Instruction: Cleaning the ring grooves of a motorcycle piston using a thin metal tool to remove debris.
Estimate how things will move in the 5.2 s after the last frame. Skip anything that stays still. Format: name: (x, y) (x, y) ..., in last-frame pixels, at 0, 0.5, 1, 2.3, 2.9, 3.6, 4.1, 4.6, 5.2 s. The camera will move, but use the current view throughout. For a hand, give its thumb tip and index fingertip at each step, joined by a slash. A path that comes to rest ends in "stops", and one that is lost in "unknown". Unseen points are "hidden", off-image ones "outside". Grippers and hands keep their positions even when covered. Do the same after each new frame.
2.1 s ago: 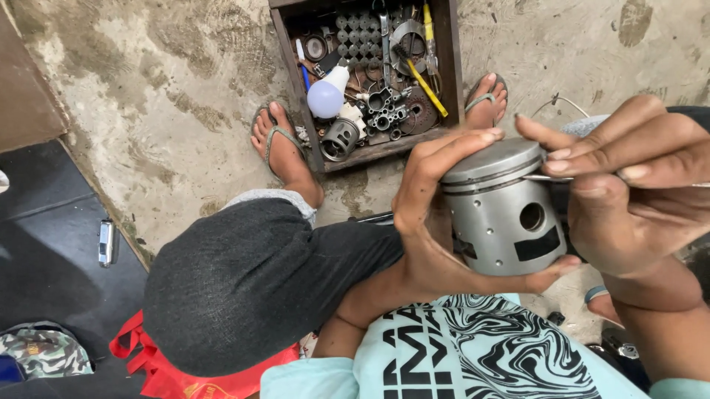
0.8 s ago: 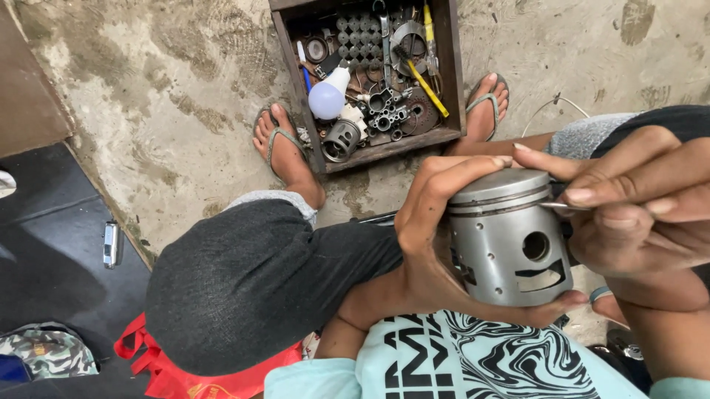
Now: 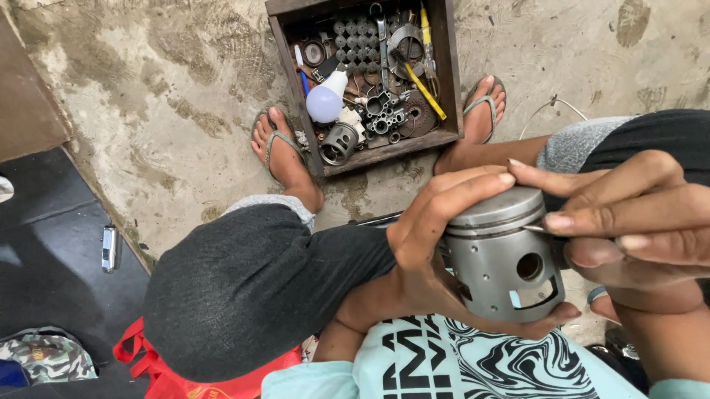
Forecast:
silver motorcycle piston: (504, 255) (505, 241) (497, 247) (503, 246) (505, 222) (497, 228) (502, 224) (508, 203) (489, 221)
thin metal pick tool: (621, 242) (621, 235) (624, 240) (624, 232) (611, 210) (621, 211) (605, 217) (623, 208) (615, 217)
left hand: (562, 302)/(499, 174) (568, 279)/(500, 162) (547, 307)/(494, 169) (566, 292)/(498, 173) (557, 254)/(518, 152) (561, 279)/(500, 153) (558, 257)/(515, 157) (557, 276)/(499, 135) (543, 309)/(481, 154)
right hand: (607, 256)/(571, 232) (591, 235)/(597, 225) (595, 239)/(601, 222) (587, 233)/(577, 218) (555, 208)/(568, 218) (586, 191)/(570, 199) (547, 212)/(569, 234) (594, 213)/(612, 220) (582, 224)/(621, 220)

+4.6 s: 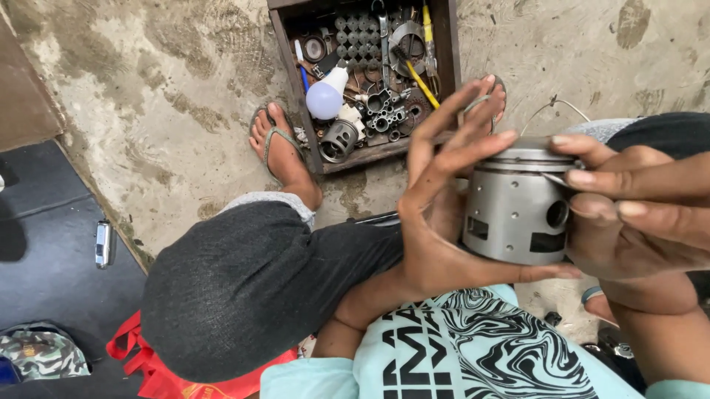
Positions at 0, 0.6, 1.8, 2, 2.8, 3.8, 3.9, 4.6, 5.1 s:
silver motorcycle piston: (518, 203) (498, 222) (486, 231) (486, 223) (481, 223) (491, 217) (489, 217) (477, 214) (478, 211)
thin metal pick tool: (630, 208) (622, 218) (613, 234) (608, 230) (617, 225) (607, 220) (609, 221) (617, 206) (597, 224)
left hand: (566, 277)/(511, 134) (551, 310)/(491, 153) (545, 268)/(477, 174) (542, 253)/(489, 168) (524, 264)/(478, 162) (496, 313)/(511, 158) (520, 248)/(512, 154) (510, 242)/(473, 152) (523, 232)/(470, 143)
right hand: (601, 214)/(619, 221) (588, 224)/(629, 221) (587, 221)/(557, 205) (549, 245)/(592, 228) (566, 197)/(587, 243) (560, 207)/(559, 203) (560, 222)/(588, 226) (577, 193)/(565, 179) (533, 226)/(557, 220)

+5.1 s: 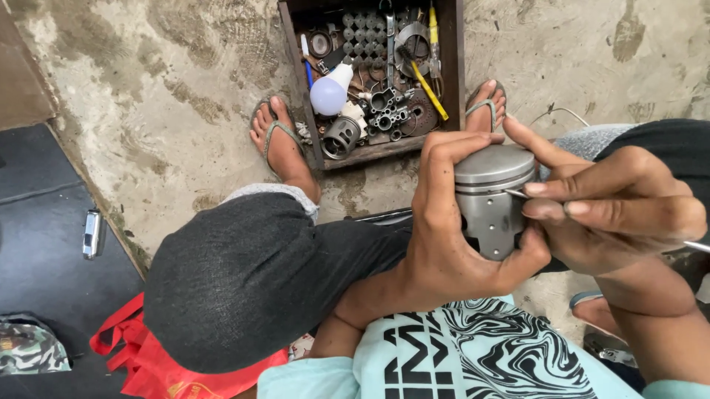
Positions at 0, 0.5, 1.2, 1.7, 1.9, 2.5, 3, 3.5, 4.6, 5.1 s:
silver motorcycle piston: (494, 202) (495, 204) (493, 203) (496, 200) (496, 202) (493, 201) (481, 207) (469, 203) (507, 205) (506, 220)
thin metal pick tool: (605, 219) (600, 218) (601, 200) (600, 220) (598, 223) (598, 208) (614, 196) (614, 201) (624, 195) (603, 228)
left hand: (536, 224)/(490, 132) (534, 226)/(486, 140) (528, 224)/(489, 138) (538, 221)/(491, 140) (536, 225)/(485, 140) (525, 219)/(492, 143) (502, 228)/(473, 142) (482, 224)/(457, 137) (566, 238)/(509, 130) (555, 249)/(506, 144)
right hand: (541, 221)/(566, 215) (529, 226)/(567, 221) (540, 207)/(586, 198) (545, 235)/(575, 218) (537, 234)/(572, 221) (531, 218)/(574, 211) (564, 184)/(558, 204) (602, 217)/(599, 178) (598, 176)/(570, 182) (588, 240)/(547, 201)

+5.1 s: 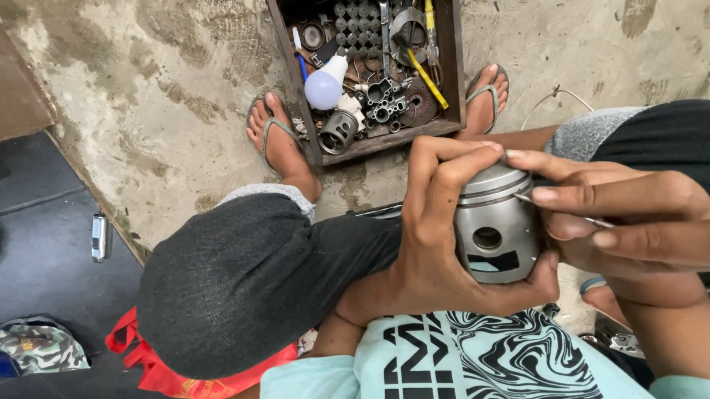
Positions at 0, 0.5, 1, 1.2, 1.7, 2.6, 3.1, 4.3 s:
left hand: (550, 252)/(494, 145) (542, 246)/(498, 144) (544, 248)/(500, 148) (542, 250)/(496, 149) (548, 256)/(510, 152) (538, 261)/(502, 158) (539, 268)/(502, 170) (538, 267)/(509, 172)
right hand: (590, 237)/(546, 198) (550, 196)/(502, 161) (551, 238)/(598, 243) (549, 242)/(599, 239) (524, 220)/(569, 243) (525, 227)/(567, 244) (552, 206)/(537, 191) (525, 236)/(578, 248)

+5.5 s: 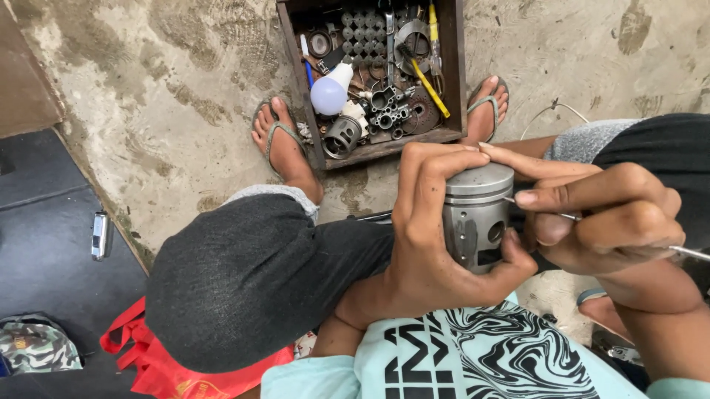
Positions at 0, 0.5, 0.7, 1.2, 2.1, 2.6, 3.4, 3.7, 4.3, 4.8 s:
silver motorcycle piston: (478, 216) (491, 216) (476, 213) (482, 215) (490, 216) (489, 216) (500, 214) (502, 212) (488, 211) (497, 208)
thin metal pick tool: (605, 226) (596, 235) (599, 247) (605, 246) (608, 233) (598, 263) (638, 216) (642, 217) (631, 235) (626, 228)
left hand: (513, 232)/(484, 155) (534, 235)/(500, 156) (509, 231)/(485, 149) (515, 238)/(494, 156) (524, 228)/(503, 163) (525, 235)/(522, 175) (556, 270)/(496, 144) (559, 272)/(510, 139) (525, 243)/(496, 145) (537, 227)/(511, 151)
right hand: (534, 218)/(588, 232) (518, 232)/(553, 239) (514, 234)/(544, 245) (519, 230)/(558, 240) (535, 233)/(568, 248) (507, 241)/(529, 247) (578, 197)/(624, 235) (589, 210)/(568, 189) (583, 223)/(603, 231) (569, 213)/(606, 232)

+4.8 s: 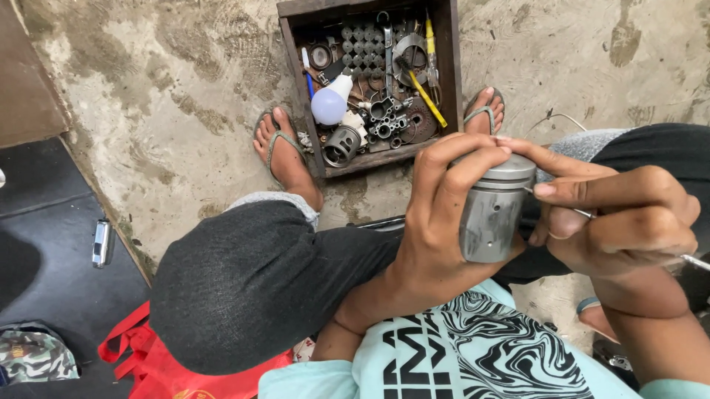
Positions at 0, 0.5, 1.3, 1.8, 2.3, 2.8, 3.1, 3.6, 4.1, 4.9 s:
silver motorcycle piston: (491, 207) (496, 202) (478, 225) (491, 217) (473, 210) (476, 183) (422, 124) (425, 147) (427, 155) (571, 219)
thin metal pick tool: (616, 226) (604, 227) (618, 226) (630, 204) (608, 207) (604, 186) (627, 179) (606, 199) (597, 198) outside
left hand: (531, 227)/(504, 150) (523, 200)/(516, 142) (521, 242)/(469, 167) (527, 255)/(503, 170) (530, 232)/(495, 159) (507, 192)/(488, 119) (437, 130)/(417, 99) (417, 157)/(422, 125) (426, 172)/(426, 130) (621, 301)/(430, 192)
right hand: (561, 212)/(597, 230) (521, 200)/(559, 229) (548, 206)/(590, 227) (584, 189)/(546, 166) (554, 209)/(601, 231) (561, 179)/(596, 217) (607, 179)/(630, 227) (547, 171)/(585, 207) (533, 172)/(566, 210) (643, 299)/outside

